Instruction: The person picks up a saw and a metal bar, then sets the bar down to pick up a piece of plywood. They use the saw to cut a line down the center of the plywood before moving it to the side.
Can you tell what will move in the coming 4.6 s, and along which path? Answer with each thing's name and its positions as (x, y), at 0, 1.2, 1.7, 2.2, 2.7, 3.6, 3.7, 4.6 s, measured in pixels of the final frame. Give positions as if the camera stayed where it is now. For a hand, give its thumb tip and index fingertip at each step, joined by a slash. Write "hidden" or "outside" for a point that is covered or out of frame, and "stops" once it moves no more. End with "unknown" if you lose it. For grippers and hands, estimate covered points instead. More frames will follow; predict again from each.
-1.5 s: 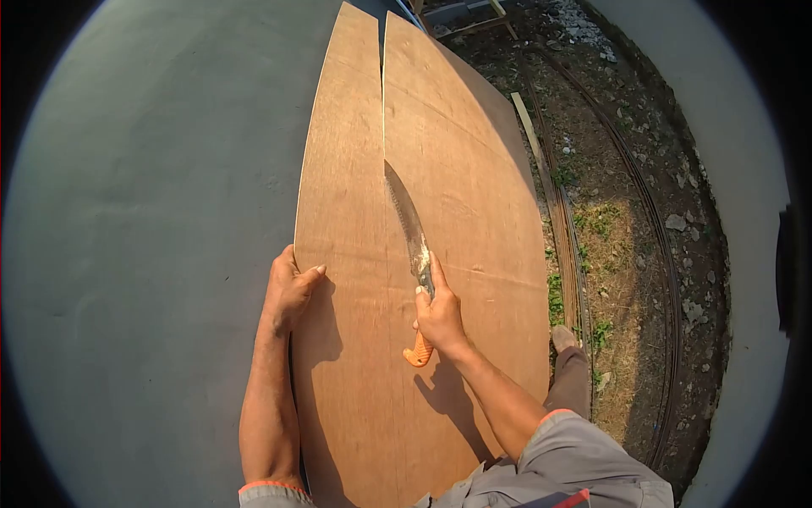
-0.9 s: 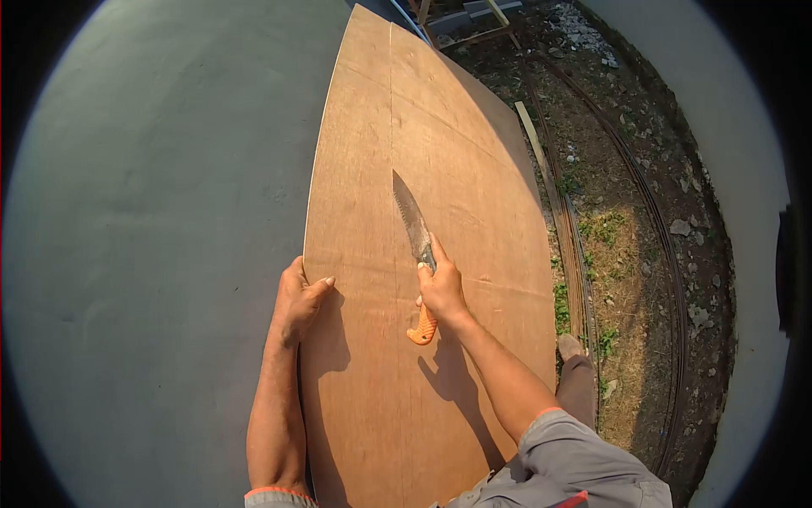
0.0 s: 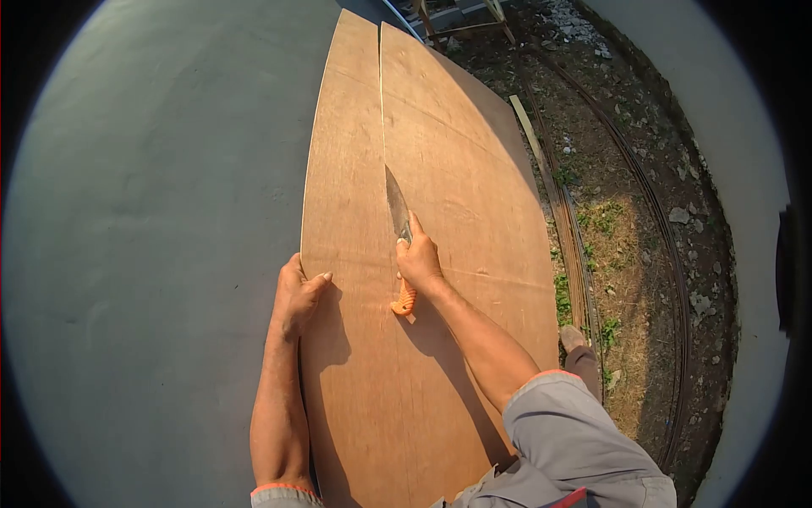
curved hand saw with orange handle: (402, 234) (430, 297) (429, 281) (415, 232) (426, 281) (433, 308) (420, 279) (408, 264)
large plywood sheet: (421, 282) (420, 292) (413, 281) (399, 282) (400, 283) (404, 287) (406, 283) (419, 288)
right hand: (409, 254)/(420, 222) (433, 329)/(446, 293) (433, 310)/(446, 276) (410, 236)/(418, 212) (429, 296)/(438, 259) (437, 329)/(446, 289) (423, 289)/(431, 253) (412, 282)/(423, 247)

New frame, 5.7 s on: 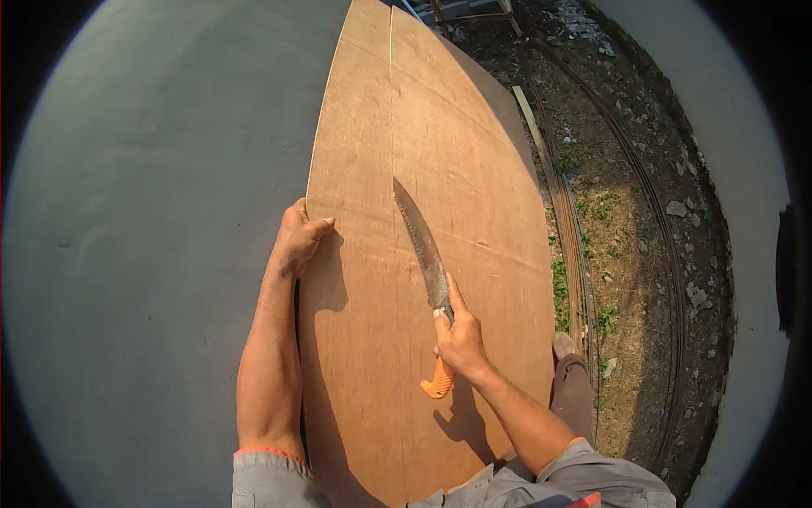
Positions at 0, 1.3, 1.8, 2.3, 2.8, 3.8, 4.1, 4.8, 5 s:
curved hand saw with orange handle: (435, 286) (421, 266) (410, 253) (422, 285) (438, 315) (423, 291) (441, 323) (453, 311) (460, 307)
large plywood sheet: (422, 254) (427, 257) (425, 264) (420, 266) (420, 265) (420, 266) (417, 269) (405, 272) (401, 284)
left hand: (331, 218)/(329, 205) (331, 215)/(327, 203) (332, 214)/(326, 202) (333, 216)/(327, 203) (332, 217)/(328, 205) (330, 215)/(327, 201) (334, 217)/(330, 204) (341, 219)/(331, 205) (344, 237)/(329, 225)
right hand: (434, 303)/(447, 263) (423, 281)/(433, 243) (418, 273)/(428, 237) (426, 311)/(435, 270) (437, 335)/(447, 293) (425, 314)/(436, 273) (442, 361)/(455, 320) (464, 361)/(463, 325) (473, 359)/(469, 334)

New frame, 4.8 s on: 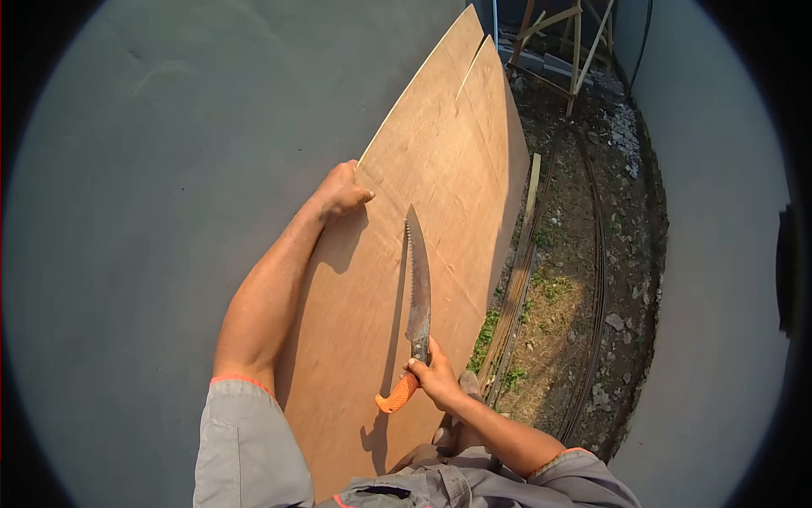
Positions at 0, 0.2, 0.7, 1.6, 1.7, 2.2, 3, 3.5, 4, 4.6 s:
curved hand saw with orange handle: (419, 314) (425, 313) (427, 317) (416, 257) (408, 287) (407, 326) (400, 312) (402, 335) (401, 336) (398, 296)
large plywood sheet: (400, 264) (394, 273) (377, 324) (407, 284) (406, 284) (410, 297) (409, 305) (406, 306) (408, 309) (410, 315)
left hand: (372, 194)/(367, 176) (369, 210)/(357, 192) (330, 298)/(313, 279) (324, 296)/(319, 279) stops
right hand: (411, 359)/(421, 329) (419, 360)/(422, 338) (422, 351)/(429, 328) (412, 276)/(431, 250) (405, 312)/(426, 283) (401, 342)/(425, 315) (394, 330)/(421, 304) (395, 351)/(419, 325) (394, 353)/(417, 325) (393, 315)/(415, 288)

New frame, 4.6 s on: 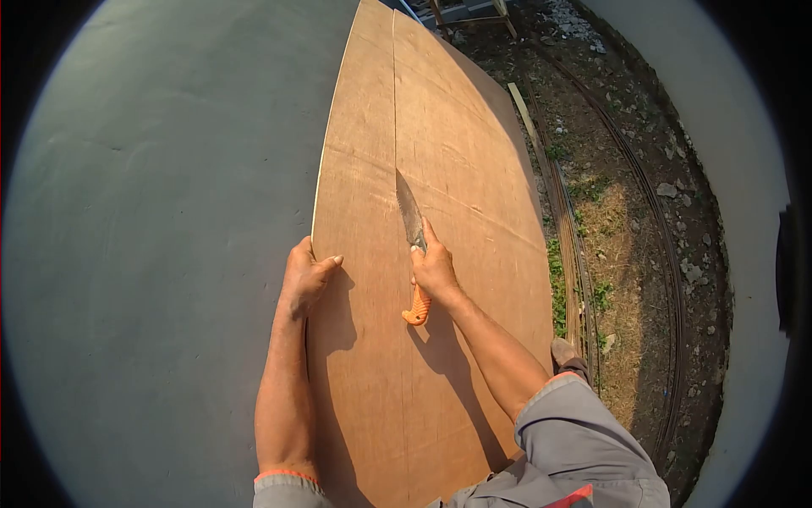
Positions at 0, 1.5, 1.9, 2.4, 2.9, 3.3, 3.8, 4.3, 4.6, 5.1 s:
curved hand saw with orange handle: (416, 239) (439, 308) (439, 313) (437, 315) (431, 300) (462, 357) (643, 377) (654, 320) (658, 279) (627, 350)
large plywood sheet: (428, 245) (421, 254) (419, 258) (415, 259) (419, 261) (425, 281) (436, 260) (431, 256) (423, 258) (411, 303)
left hand: (339, 257)/(332, 246) (338, 256)/(331, 245) (338, 257)/(332, 245) (339, 254)/(332, 245) (340, 256)/(334, 246) (342, 254)/(335, 243) (352, 251)/(336, 238) (350, 255)/(331, 243) (345, 279)/(326, 265) (338, 282)/(325, 272)
right hand: (419, 258)/(429, 226) (437, 329)/(450, 291) (440, 338)/(451, 300) (440, 350)/(453, 309) (429, 321)/(441, 283) (462, 400)/(479, 359) (650, 402)/(651, 401) (660, 393)/(669, 390) (664, 295)/(666, 294) (644, 360)/(645, 357)

